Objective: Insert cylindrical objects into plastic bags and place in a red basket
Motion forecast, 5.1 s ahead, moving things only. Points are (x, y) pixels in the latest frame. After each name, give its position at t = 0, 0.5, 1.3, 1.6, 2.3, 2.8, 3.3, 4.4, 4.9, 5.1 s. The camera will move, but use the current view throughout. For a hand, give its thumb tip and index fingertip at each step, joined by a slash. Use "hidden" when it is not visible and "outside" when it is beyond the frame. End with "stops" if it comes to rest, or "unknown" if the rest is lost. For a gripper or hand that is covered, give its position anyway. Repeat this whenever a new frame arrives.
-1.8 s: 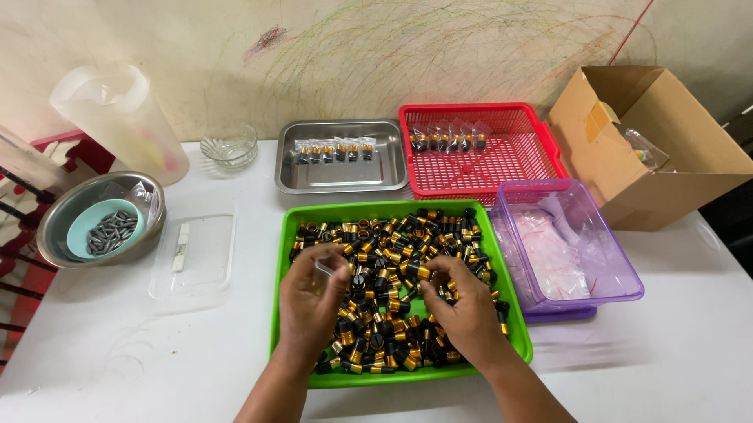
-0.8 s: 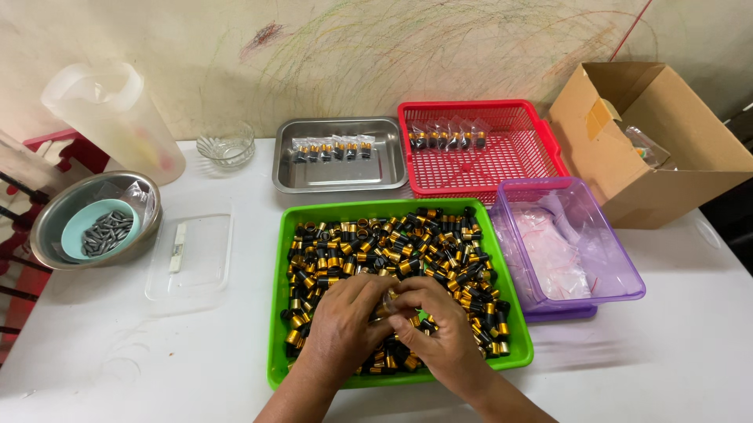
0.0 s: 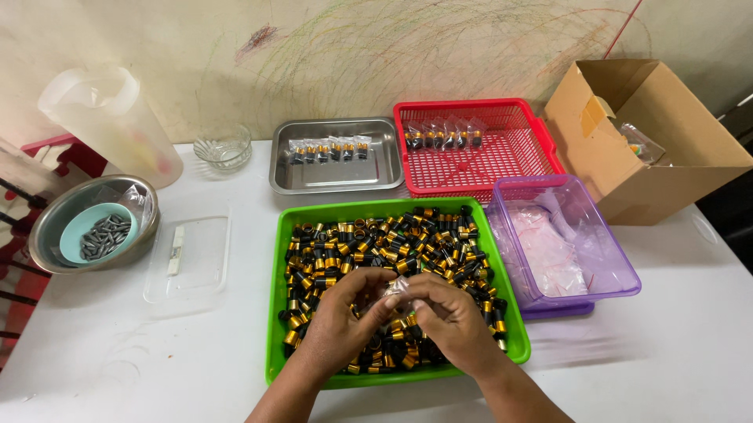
black and gold cylindrical cap: (394, 295) (392, 297) (393, 304) (393, 306) (393, 304) (393, 304) hidden (388, 309) (386, 305) (387, 300)
small clear plastic bag: (395, 289) (393, 292) (387, 296) (387, 297) (387, 301) (394, 299) (396, 300) (388, 303) (386, 300) (390, 295)
left hand: (396, 298)/(394, 278) (385, 289)/(383, 292) (396, 295)/(393, 295) (399, 297)/(395, 297) (400, 300)/(394, 303) (382, 287)/(376, 295) (397, 301)/(391, 309) (379, 288)/(371, 301) (375, 284)/(371, 295) (378, 285)/(375, 296)
right hand: (415, 305)/(392, 302) (410, 295)/(407, 294) (402, 301)/(394, 299) (403, 299)/(398, 303) (404, 304)/(401, 309) (410, 298)/(410, 304) (396, 308)/(393, 311) (403, 311)/(403, 314) (407, 306)/(407, 312) (405, 304)/(398, 295)

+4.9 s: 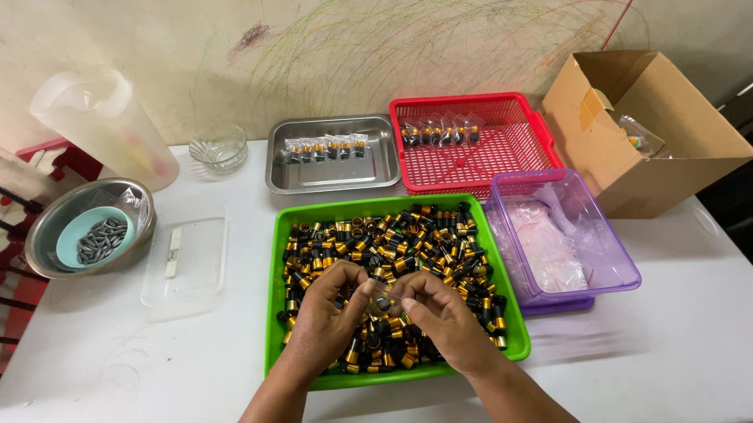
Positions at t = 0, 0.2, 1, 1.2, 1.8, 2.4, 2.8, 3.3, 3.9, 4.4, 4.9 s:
black and gold cylindrical cap: (384, 303) (385, 298) (392, 297) (393, 295) (389, 299) (400, 271) (397, 276) (401, 279) (405, 275) (408, 267) (398, 276)
small clear plastic bag: (384, 298) (387, 294) (394, 288) (396, 288) (390, 285) (395, 254) (393, 259) (395, 260) (401, 263) stops
left hand: (371, 282)/(368, 293) (375, 283)/(372, 294) (394, 296)/(389, 294) (393, 294)/(385, 301) (387, 285)/(383, 292) (396, 254)/(399, 258) (399, 260)/(402, 265) (399, 260)/(402, 265) (401, 264)/(400, 267) (397, 261)/(398, 258) (416, 279)/(410, 256)
right hand: (405, 303)/(404, 309) (402, 302)/(396, 292) (387, 314)/(380, 291) (386, 315)/(380, 292) (398, 294)/(384, 286) (409, 250)/(398, 253) (405, 258)/(396, 260) (406, 260)/(396, 262) (415, 264)/(404, 266) (425, 263)/(418, 264) (427, 260)/(421, 257)

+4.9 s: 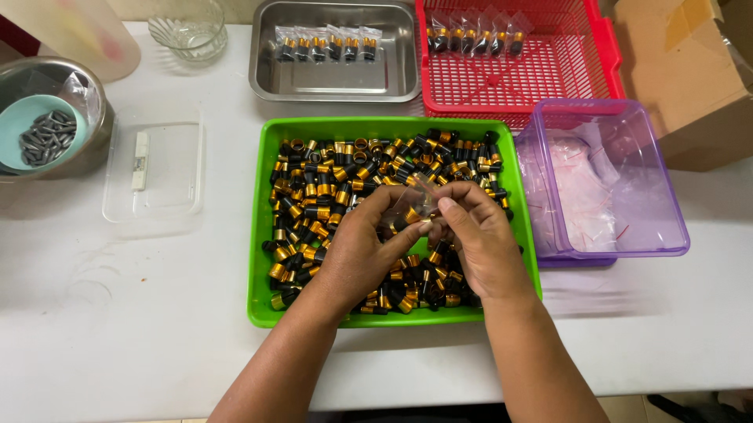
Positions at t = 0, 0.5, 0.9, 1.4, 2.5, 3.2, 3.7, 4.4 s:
black and gold cylindrical cap: (407, 217) (405, 216) (409, 216) (412, 217) (419, 225) (420, 225) (420, 230) (412, 222)
small clear plastic bag: (414, 203) (415, 201) (418, 201) (419, 205) (419, 215) (419, 214) (420, 221) (415, 217)
left hand: (430, 225)/(425, 197) (429, 222)/(423, 198) (427, 223)/(422, 199) (432, 225)/(426, 197) (416, 205)/(416, 204) (417, 209)/(416, 209) (417, 213)/(418, 216) (406, 201)/(411, 208)
right hand: (444, 202)/(436, 197) (450, 195)/(437, 196) (452, 193)/(435, 196) (440, 198)/(437, 198) (429, 209)/(424, 209) (423, 212)/(420, 211) (424, 217)/(422, 214) (433, 212)/(429, 210)

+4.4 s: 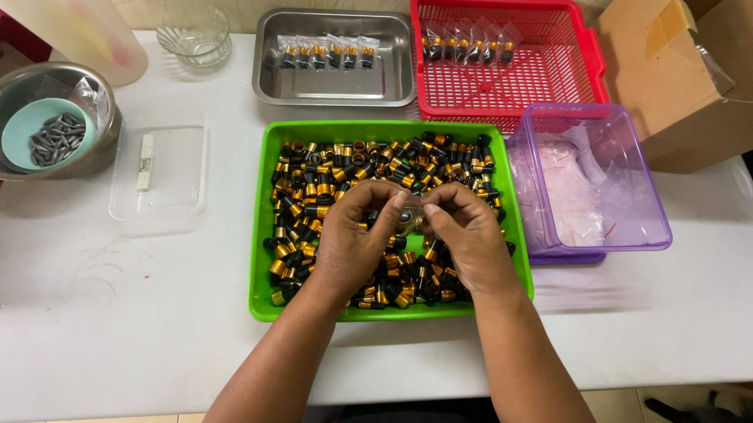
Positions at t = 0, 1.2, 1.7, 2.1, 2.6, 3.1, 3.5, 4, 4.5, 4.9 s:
black and gold cylindrical cap: (408, 217) (410, 217) (409, 210) (412, 217) (413, 212) (414, 213) (425, 200) (426, 198) (433, 196) (557, 45)
small clear plastic bag: (411, 213) (413, 205) (413, 200) (413, 207) (420, 203) (415, 205) (430, 192) (429, 192) (437, 189) (560, 28)
left hand: (402, 196)/(407, 203) (427, 228)/(421, 200) (423, 213)/(417, 191) (411, 201)/(413, 199) (407, 198)/(409, 199) (409, 199)/(409, 196) (371, 179)/(379, 160) (413, 211)/(409, 210) (414, 213)/(414, 211) (417, 219)/(416, 215)
right hand: (428, 209)/(424, 207) (438, 199)/(434, 196) (429, 202)/(427, 201) (425, 203)/(421, 202) (411, 215)/(408, 199) (418, 203)/(412, 197) (442, 187)/(441, 183) (444, 191)/(440, 186) (451, 187)/(442, 184) (572, 19)/(579, 20)

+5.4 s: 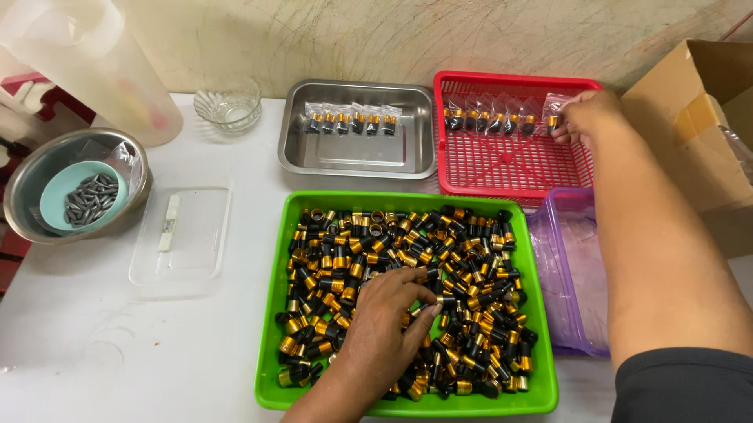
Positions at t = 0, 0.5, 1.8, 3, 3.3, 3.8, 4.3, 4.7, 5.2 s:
small clear plastic bag: hidden hidden (610, 259) (443, 305) (422, 272) (445, 301) (449, 301) (448, 299) (445, 290)
left hand: (437, 311)/(434, 303) (432, 308)/(430, 301) (433, 311)/(427, 297) (436, 311)/(443, 300) (402, 282)/(406, 278) (436, 309)/(436, 303) (436, 308)/(436, 302) (433, 307)/(431, 300) (430, 299)/(432, 296)
right hand: (564, 108)/(561, 108) (569, 112)/(567, 118) (612, 250)/(611, 243) (447, 310)/(441, 297) (445, 310)/(442, 293) (432, 324)/(429, 324) (417, 312)/(423, 315) (427, 312)/(425, 308) (426, 313)/(434, 311)

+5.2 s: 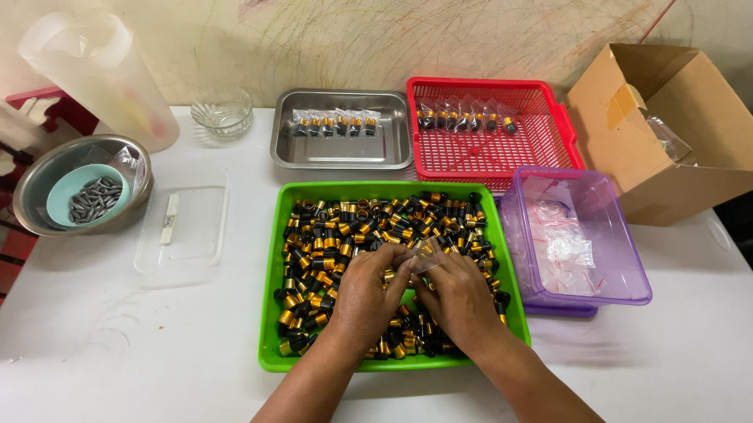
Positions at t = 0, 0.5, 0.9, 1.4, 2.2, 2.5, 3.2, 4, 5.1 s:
small clear plastic bag: (425, 255) (428, 261) (425, 258) (423, 254) (430, 262) (430, 268) (419, 266) (428, 265) (420, 275)
left hand: (412, 261)/(413, 259) (416, 265)/(417, 259) (412, 260)/(413, 258) (411, 257)/(409, 257) (420, 267)/(420, 250) (436, 285)/(428, 244) (426, 282)/(422, 257) (434, 282)/(430, 251) (442, 291)/(435, 259)
right hand: (411, 279)/(417, 277) (410, 287)/(414, 283) (413, 287)/(415, 280) (423, 271)/(423, 265) (442, 260)/(436, 261) (439, 257)/(439, 275) (424, 273)/(419, 268) (436, 272)/(423, 264) (434, 264)/(439, 290)

